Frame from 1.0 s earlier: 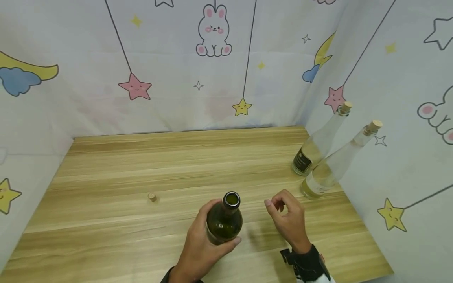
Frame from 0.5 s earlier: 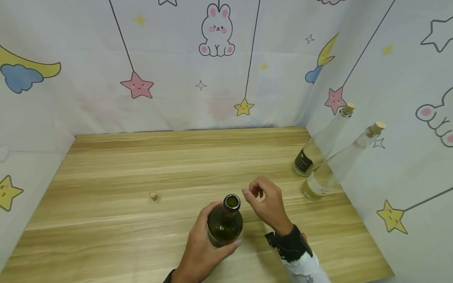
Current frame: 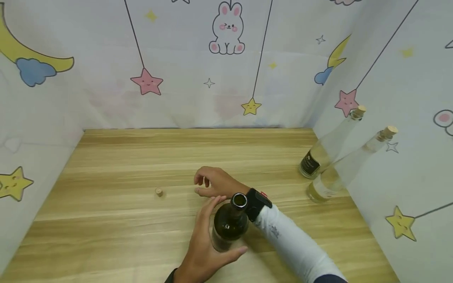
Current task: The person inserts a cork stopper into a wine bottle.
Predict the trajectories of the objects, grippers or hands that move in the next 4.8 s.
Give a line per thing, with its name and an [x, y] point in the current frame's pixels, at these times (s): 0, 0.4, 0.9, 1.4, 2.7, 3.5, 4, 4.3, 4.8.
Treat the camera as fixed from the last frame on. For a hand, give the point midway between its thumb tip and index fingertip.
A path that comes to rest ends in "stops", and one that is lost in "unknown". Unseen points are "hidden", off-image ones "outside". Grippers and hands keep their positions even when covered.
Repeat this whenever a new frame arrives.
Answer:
cork stopper: [159, 193] [159, 193] [156, 191] [178, 173] [241, 195] [240, 196] [243, 197] [242, 199] [240, 200]
left hand: [228, 218] [208, 213] [198, 212] [201, 207] [205, 204] [210, 198] [221, 207] [226, 205] [225, 205]
right hand: [194, 185] [170, 183] [155, 190] [174, 175] [237, 194] [233, 178] [233, 199] [234, 203] [232, 204]

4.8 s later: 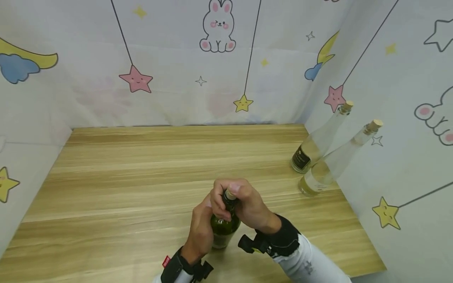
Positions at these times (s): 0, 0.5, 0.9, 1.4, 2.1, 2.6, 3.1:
dark green wine bottle: [224, 222] [224, 221] [224, 222] [223, 223] [275, 204] [346, 193] [349, 191]
cork stopper: [230, 194] [230, 194] [230, 193] [233, 191] [311, 174] [392, 166] [399, 165]
left hand: [217, 201] [217, 202] [216, 204] [214, 202] [215, 193] [201, 194] [193, 194]
right hand: [222, 198] [223, 196] [223, 196] [217, 202] [281, 181] [357, 165] [366, 163]

